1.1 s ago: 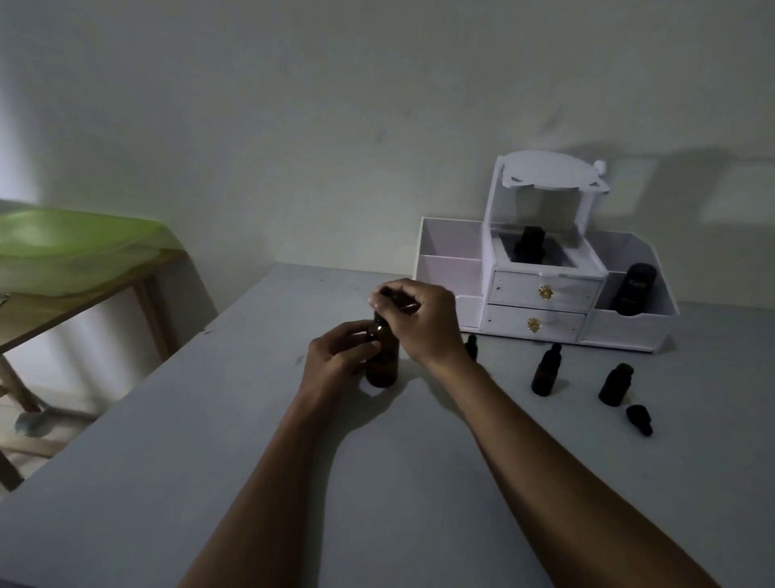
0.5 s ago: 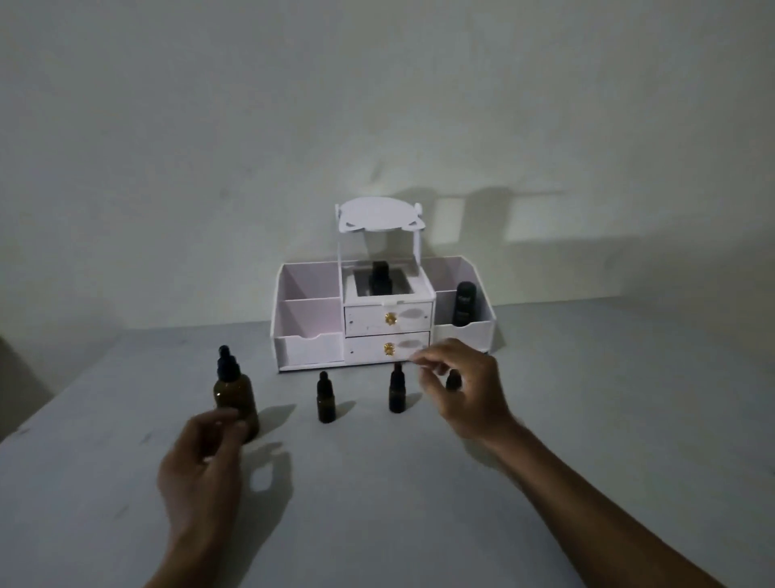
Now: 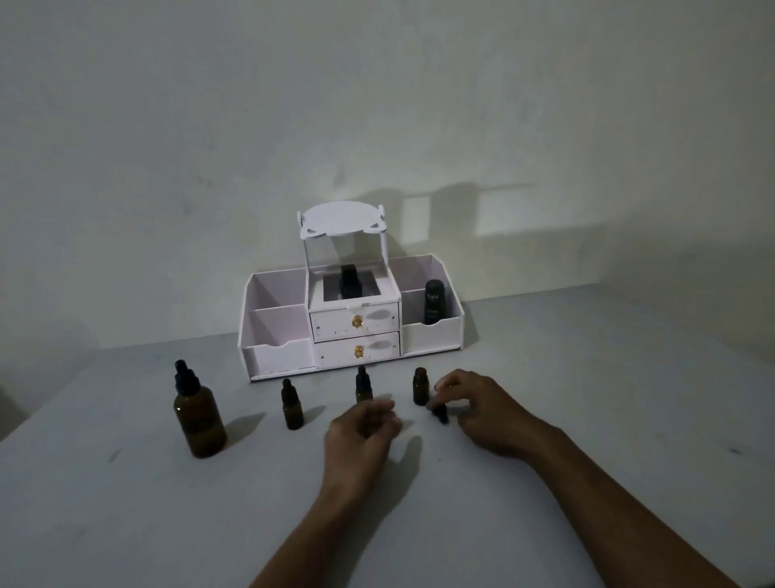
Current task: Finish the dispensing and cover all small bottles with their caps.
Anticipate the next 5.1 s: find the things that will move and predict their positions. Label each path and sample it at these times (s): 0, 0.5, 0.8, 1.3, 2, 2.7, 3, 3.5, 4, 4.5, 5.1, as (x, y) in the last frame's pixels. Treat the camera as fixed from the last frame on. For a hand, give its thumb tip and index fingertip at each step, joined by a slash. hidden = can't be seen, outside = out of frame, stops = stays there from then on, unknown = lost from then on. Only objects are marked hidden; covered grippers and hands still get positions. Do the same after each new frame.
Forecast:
small black dropper cap: (440, 412) (452, 353) (427, 350) (421, 369) stops
left hand: (398, 421)/(394, 401) (430, 391)/(402, 366) (424, 394)/(420, 372) (425, 392)/(424, 371) (428, 389)/(424, 369) (426, 387)/(424, 369) (425, 394)/(427, 375) stops
right hand: (461, 419)/(427, 407) (452, 354)/(449, 342) (428, 349)/(427, 339) (415, 368)/(426, 361) (423, 368)/(415, 347) (418, 368)/(417, 350) (418, 368)/(420, 340) (423, 367)/(418, 348) (418, 365)/(421, 344) (421, 370)/(415, 356) (425, 368)/(420, 354)

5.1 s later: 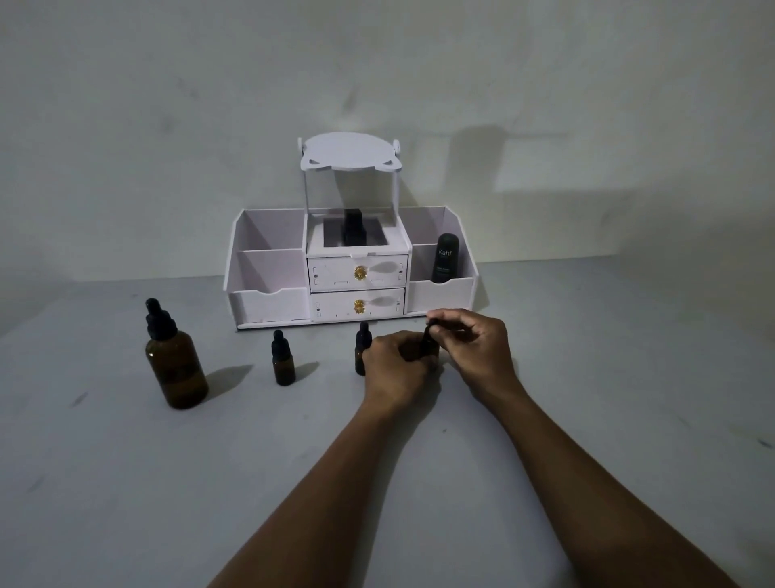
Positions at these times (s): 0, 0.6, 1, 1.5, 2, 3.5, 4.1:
left hand: (434, 359)/(434, 338) (382, 425)/(377, 387) (136, 451)/(78, 405) (183, 372)/(167, 343) (186, 376)/(182, 346) (190, 369)/(178, 341) (193, 369)/(181, 340)
right hand: (436, 330)/(431, 314) (445, 318)/(447, 289) (339, 321)/(333, 304) (148, 320)/(142, 283) (149, 322)/(145, 286) (162, 324)/(142, 301) (153, 326)/(144, 302)

